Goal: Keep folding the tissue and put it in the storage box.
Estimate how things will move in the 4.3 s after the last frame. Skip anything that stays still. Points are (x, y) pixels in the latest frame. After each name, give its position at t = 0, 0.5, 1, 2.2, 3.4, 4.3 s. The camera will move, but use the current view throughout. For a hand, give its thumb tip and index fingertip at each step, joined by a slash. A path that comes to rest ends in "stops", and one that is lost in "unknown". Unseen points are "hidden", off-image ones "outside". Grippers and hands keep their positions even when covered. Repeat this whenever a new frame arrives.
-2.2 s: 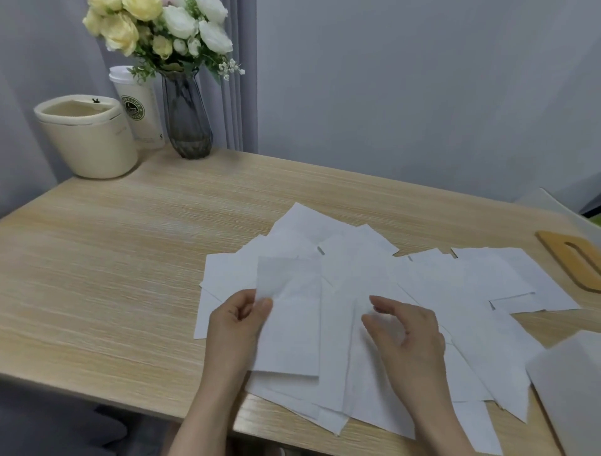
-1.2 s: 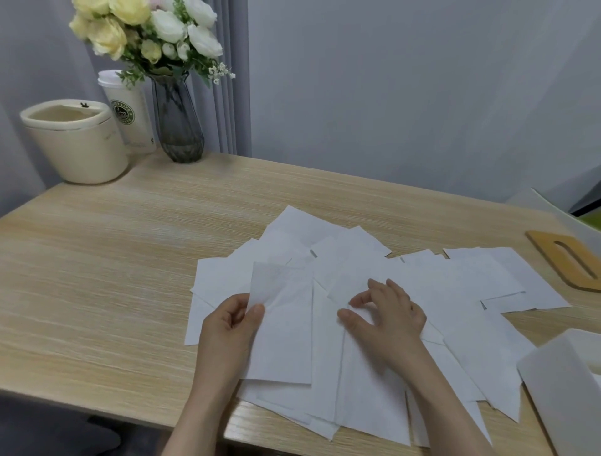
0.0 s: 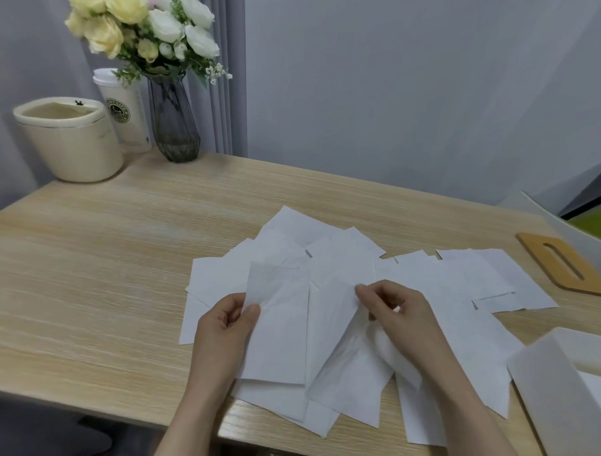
white folded tissue stack: (276, 322) (276, 321) (278, 318) (314, 313) (332, 316) (328, 314)
white tissue: (354, 362) (326, 313) (382, 326) (363, 306) hidden hidden
left hand: (256, 307)/(264, 301) (257, 308)/(264, 301) (258, 304)/(266, 298) (301, 301)/(318, 292) (308, 295)/(314, 285) (318, 310)/(315, 290)
right hand: (356, 287)/(360, 308) (347, 295)/(352, 261) (411, 290)/(415, 260) (389, 300)/(388, 302) (357, 303)/(358, 304) (377, 316)/(375, 312)

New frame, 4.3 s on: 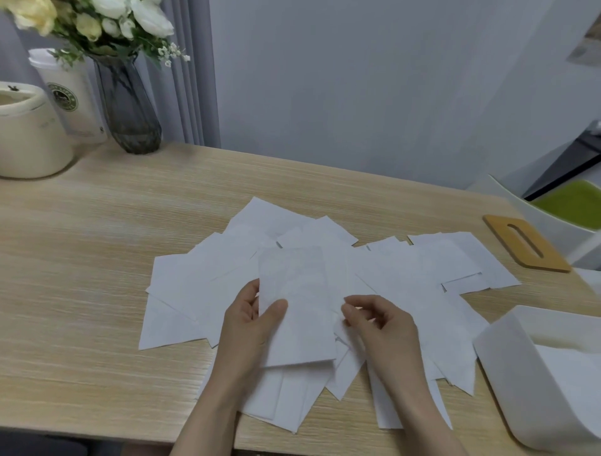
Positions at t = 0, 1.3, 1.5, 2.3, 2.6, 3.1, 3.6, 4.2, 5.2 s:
white tissue: (362, 306) (383, 307) (390, 304) (390, 315) (390, 320) (395, 311) (302, 304) hidden hidden
left hand: (287, 304)/(284, 283) (288, 300)/(281, 281) (289, 302)/(283, 282) (286, 302)/(283, 282) (289, 302)/(282, 281) (288, 301)/(282, 281) (267, 287)/(284, 283) (267, 284)/(283, 280) (297, 290)/(288, 272)
right hand: (347, 306)/(345, 302) (363, 330)/(356, 329) (375, 331)/(368, 321) (400, 319)/(421, 281) (408, 322)/(426, 286) (410, 302)/(406, 298) (319, 287)/(314, 282) (311, 287)/(310, 280) (316, 302)/(331, 266)

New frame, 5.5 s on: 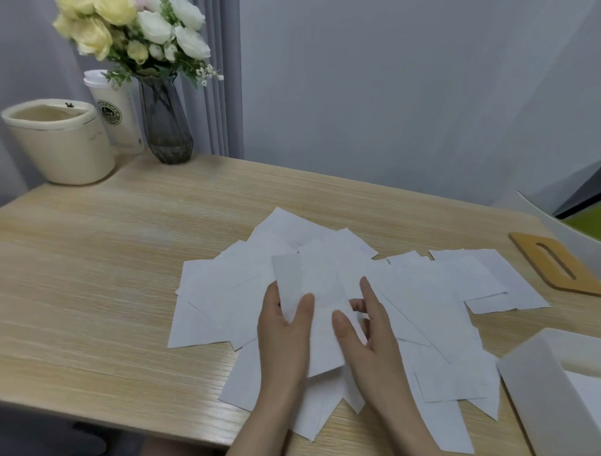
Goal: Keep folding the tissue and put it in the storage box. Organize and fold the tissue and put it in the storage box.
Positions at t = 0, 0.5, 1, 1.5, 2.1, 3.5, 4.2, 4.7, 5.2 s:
white folded tissue stack: (315, 310) (321, 299) (335, 304) (444, 323) outside (582, 404) outside stops
left hand: (308, 293)/(301, 274) (288, 288)/(264, 262) (315, 301)/(291, 259) (433, 335)/(439, 305) outside outside (448, 339)/(465, 323) (355, 311)/(354, 298) (337, 320)/(337, 304)
right hand: (334, 311)/(360, 271) (368, 316)/(370, 270) (364, 321)/(358, 293) (520, 342)/(516, 316) outside outside (536, 366)/(539, 355) (419, 332)/(415, 313) (427, 332)/(420, 308)

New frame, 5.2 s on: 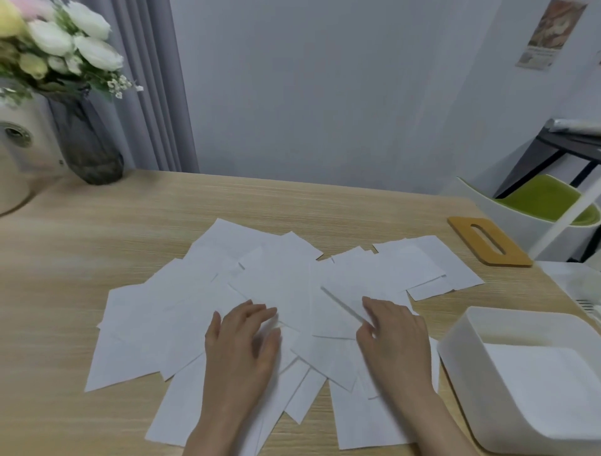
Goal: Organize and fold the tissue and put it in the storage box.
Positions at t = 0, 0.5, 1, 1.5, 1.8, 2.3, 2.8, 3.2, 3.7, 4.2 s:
white folded tissue stack: (362, 296) (319, 307) (285, 319) (281, 331) (273, 320) (275, 331) stops
white tissue: hidden hidden hidden hidden (358, 289) (364, 293) (334, 309) (338, 313) stops
left hand: (274, 330)/(277, 312) (278, 324)/(288, 316) (264, 318)/(277, 339) (256, 310)/(264, 331) (249, 311)/(262, 311) (246, 315)/(250, 298) (245, 316)/(249, 305) stops
right hand: (370, 326)/(363, 303) (319, 328)/(315, 325) (269, 352)/(268, 345) (298, 337)/(295, 336) (329, 313)/(331, 297) (373, 309)/(370, 301) (323, 334)/(329, 329) (338, 328)/(366, 286) (348, 317)/(367, 283) (356, 320)/(363, 287)

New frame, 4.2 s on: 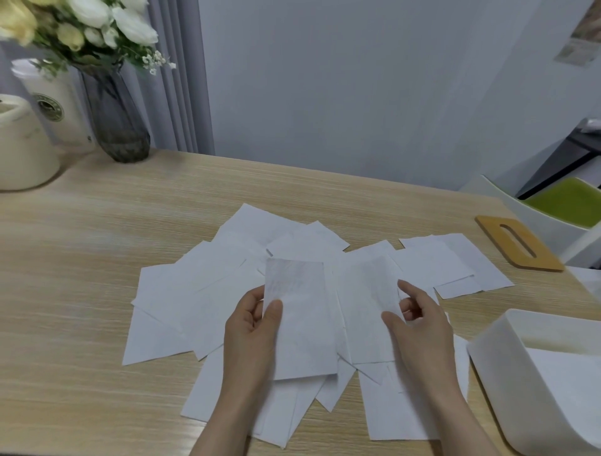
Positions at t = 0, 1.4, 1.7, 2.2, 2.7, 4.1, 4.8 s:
white folded tissue stack: (300, 319) (299, 317) (301, 315) (298, 318) (296, 321) (278, 304) (298, 317)
white tissue: (369, 310) (302, 315) hidden hidden hidden hidden hidden
white tissue: hidden (361, 284) (361, 284) (361, 284) (361, 284) (375, 296) (373, 299)
left hand: (279, 302)/(283, 291) (264, 298)/(277, 287) (264, 298)/(277, 287) (276, 296)/(280, 284) (276, 299)/(280, 283) (268, 303)/(271, 292) (287, 310)/(292, 300)
right hand: (386, 314)/(394, 281) (328, 311)/(328, 317) (328, 310)/(327, 313) (327, 311)/(326, 304) (326, 314)/(323, 286) (394, 313)/(406, 283) (397, 303)/(399, 306)

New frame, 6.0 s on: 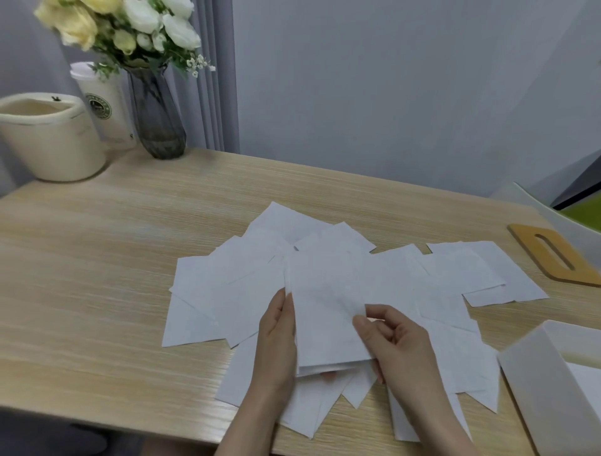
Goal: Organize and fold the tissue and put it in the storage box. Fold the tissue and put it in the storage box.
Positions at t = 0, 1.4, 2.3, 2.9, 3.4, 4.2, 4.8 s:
white folded tissue stack: (327, 318) (334, 318) (341, 307) (379, 303) (550, 332) outside outside
left hand: (294, 288)/(316, 288) (328, 299)/(323, 277) (295, 291)/(285, 260) (351, 300)/(325, 254) (507, 334)/(508, 294) outside outside
right hand: (357, 316)/(352, 317) (351, 322)/(358, 286) (387, 320)/(392, 288) (411, 324)/(430, 278) outside outside outside

